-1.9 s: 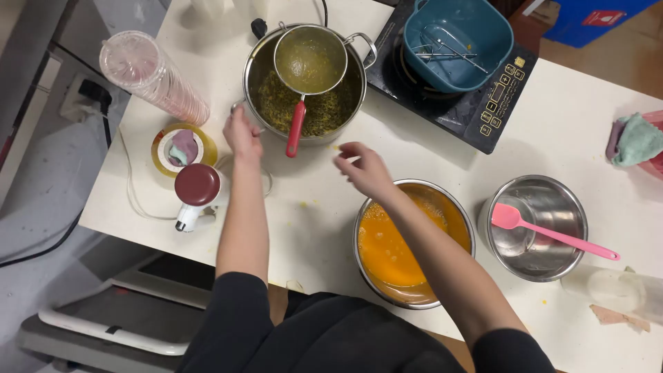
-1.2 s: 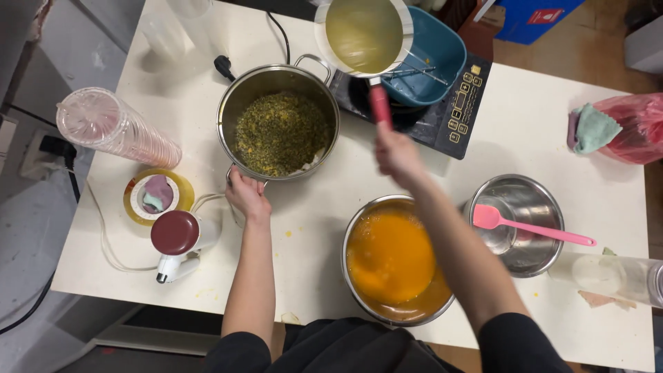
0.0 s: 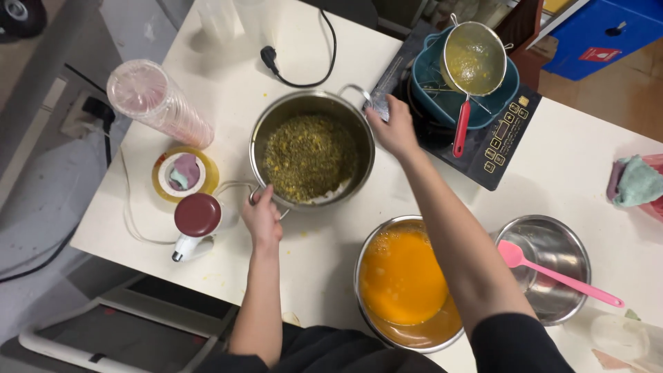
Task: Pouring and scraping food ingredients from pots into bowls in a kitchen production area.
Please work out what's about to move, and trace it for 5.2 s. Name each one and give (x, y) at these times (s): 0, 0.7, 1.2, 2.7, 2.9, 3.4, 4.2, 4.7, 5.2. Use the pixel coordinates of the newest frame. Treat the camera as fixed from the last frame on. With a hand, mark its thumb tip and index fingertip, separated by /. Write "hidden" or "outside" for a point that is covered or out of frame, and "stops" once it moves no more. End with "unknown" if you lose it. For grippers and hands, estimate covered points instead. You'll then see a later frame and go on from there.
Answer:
steel pot with two handles: (313, 150) (456, 126) (599, 199) (653, 227) outside outside outside outside outside
pink silicone spatula: (553, 275) (553, 275) (553, 275) (619, 291) (630, 278) (593, 280) (613, 296) (591, 303) (553, 311)
left hand: (268, 187)/(257, 199) (364, 179)/(333, 177) (536, 191)/(513, 190) (581, 248)/(558, 255) (589, 262)/(567, 269) (621, 282)/(594, 291) (645, 305)/(624, 313) (660, 308)/(636, 317) (640, 298)/(619, 308)
right hand: (368, 110)/(377, 98) (600, 138)/(578, 123) outside (601, 334)/(600, 327) (605, 306)/(614, 295) (583, 311)/(589, 297) (583, 333)/(593, 324) (567, 345)/(577, 336) (539, 351)/(546, 339)

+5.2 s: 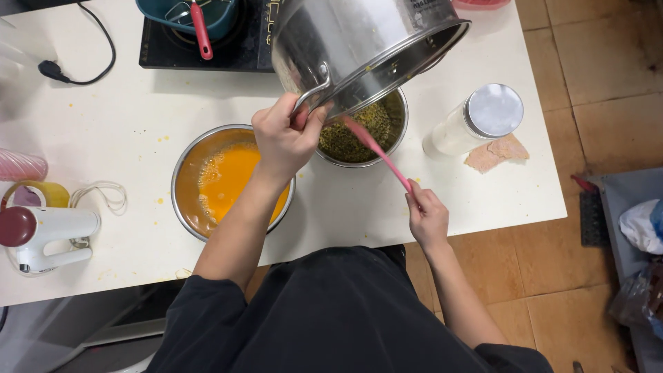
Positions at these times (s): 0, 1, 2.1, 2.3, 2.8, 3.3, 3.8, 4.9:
steel pot with two handles: (363, 48) (376, 49) (371, 46) (373, 50) (368, 52) (360, 60) (362, 56) (364, 52)
pink silicone spatula: (381, 153) (379, 148) (391, 144) (401, 132) (387, 151) (406, 160) (407, 161) (434, 69)
left hand: (324, 101)/(298, 123) (333, 109)/(308, 126) (334, 103)/(308, 119) (328, 105)/(307, 115) (326, 97)/(298, 115) (313, 87)/(285, 110) (314, 85)/(286, 109) (256, 49)/(261, 89)
right hand: (408, 195)/(409, 181) (413, 185)/(412, 172) (427, 176)/(426, 165) (435, 177)/(435, 164) (421, 187)/(420, 175) (428, 198)/(431, 187) (433, 203)/(433, 190) (487, 110)/(502, 114)

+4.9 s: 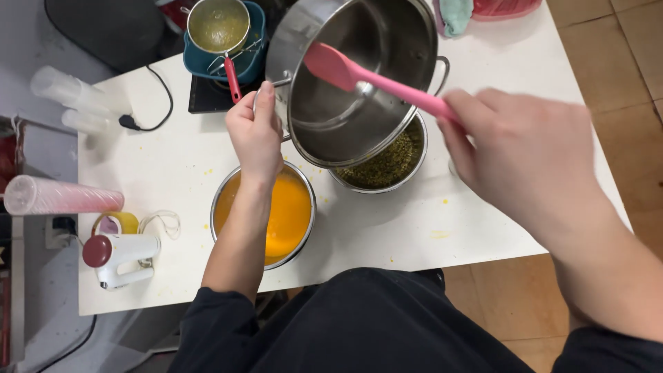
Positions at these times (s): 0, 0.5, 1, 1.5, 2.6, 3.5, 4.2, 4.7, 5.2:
steel pot with two handles: (352, 78) (353, 83) (368, 82) (340, 67) (378, 91) (385, 101) (386, 100) (377, 97) (379, 90)
pink silicone spatula: (385, 84) (391, 94) (430, 49) (384, 59) (414, 97) (433, 133) (419, 136) (389, 151) (401, 137)
left hand: (263, 87)/(269, 116) (275, 90)/(279, 115) (263, 82)/(264, 111) (247, 80)/(251, 105) (291, 84)/(291, 109) (307, 113)/(309, 134) (315, 111)/(315, 133) (312, 110)/(312, 131) (303, 100)/(304, 120)
right hand: (442, 114)/(459, 116) (461, 139)/(466, 128) (470, 107)/(471, 93) (440, 124)/(429, 89) (471, 155)/(470, 136) (488, 189)/(491, 173) (466, 185)/(466, 166) (443, 190)/(438, 174) (452, 188)/(451, 170)

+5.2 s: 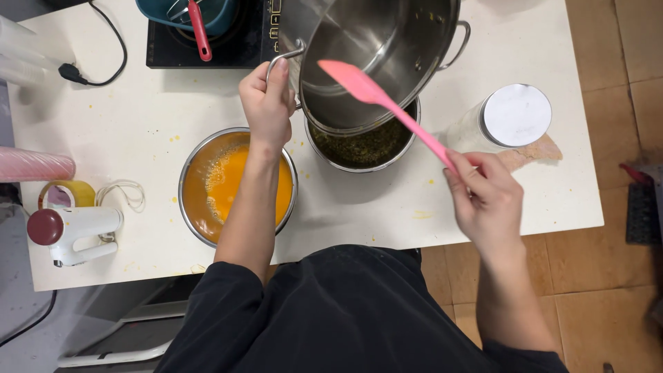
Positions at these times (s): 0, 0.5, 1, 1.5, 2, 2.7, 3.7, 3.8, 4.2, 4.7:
steel pot with two handles: (371, 52) (367, 54) (369, 53) (373, 48) (377, 41) (379, 39) (384, 45) (378, 46) (358, 81) (336, 141)
pink silicone spatula: (395, 110) (378, 111) (380, 136) (409, 124) (356, 118) (393, 73) (367, 125) (370, 147) (415, 136) (452, 174)
left hand: (281, 62)/(283, 85) (282, 62)/(282, 88) (286, 59)/(285, 86) (286, 59)/(287, 85) (261, 63)/(260, 91) (260, 63)/(259, 93) (273, 64)/(273, 89) (271, 68)/(273, 93) (265, 125)/(271, 144) (270, 191)/(277, 211)
right hand: (448, 169)/(448, 150) (430, 166)/(429, 147) (434, 177)/(422, 158) (463, 166)/(453, 150) (400, 170)/(398, 150) (432, 141)/(434, 117) (424, 183)/(410, 158) (413, 198)/(395, 175) (454, 194)/(451, 174) (489, 228)/(491, 210)

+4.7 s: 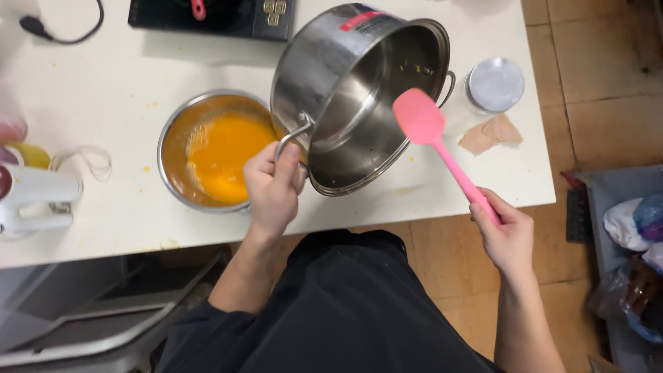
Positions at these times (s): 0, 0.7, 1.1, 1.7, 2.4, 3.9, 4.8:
steel pot with two handles: (360, 99) (421, 175) (420, 190) (406, 180) (403, 182) (411, 183) (407, 173)
pink silicone spatula: (444, 153) (443, 155) (450, 162) (467, 195) (416, 238) (399, 229) (413, 234)
left hand: (288, 146)/(291, 168) (346, 185)/(349, 200) (353, 198)/(356, 204) (345, 193)/(331, 208) (343, 190)/(328, 205) (346, 187)/(332, 199) (344, 182)/(330, 195)
right hand: (475, 203)/(476, 187) (480, 187)/(476, 182) (489, 190)/(484, 184) (497, 214)/(502, 206) (448, 258)/(450, 253) (432, 252)/(429, 241) (445, 261)/(443, 249)

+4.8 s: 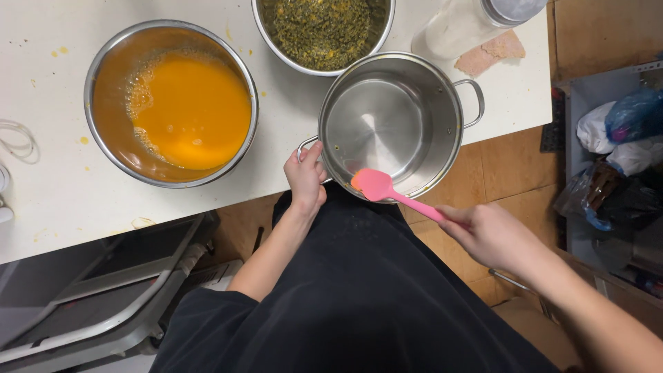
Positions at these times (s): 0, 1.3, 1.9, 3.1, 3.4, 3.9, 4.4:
steel pot with two handles: (390, 127) (395, 142) (398, 127) stops
pink silicone spatula: (402, 199) (399, 53) (399, 156) (380, 185) (384, 185) (385, 180) (392, 182)
left hand: (318, 144)/(303, 161) (300, 137)/(310, 158) (302, 128)/(308, 149) stops
right hand: (439, 226)/(434, 211) (426, 94)/(428, 69) (432, 183)/(433, 171) (415, 222)/(413, 204) (419, 222)/(413, 206) (419, 218)/(419, 200) (424, 222)/(423, 205)

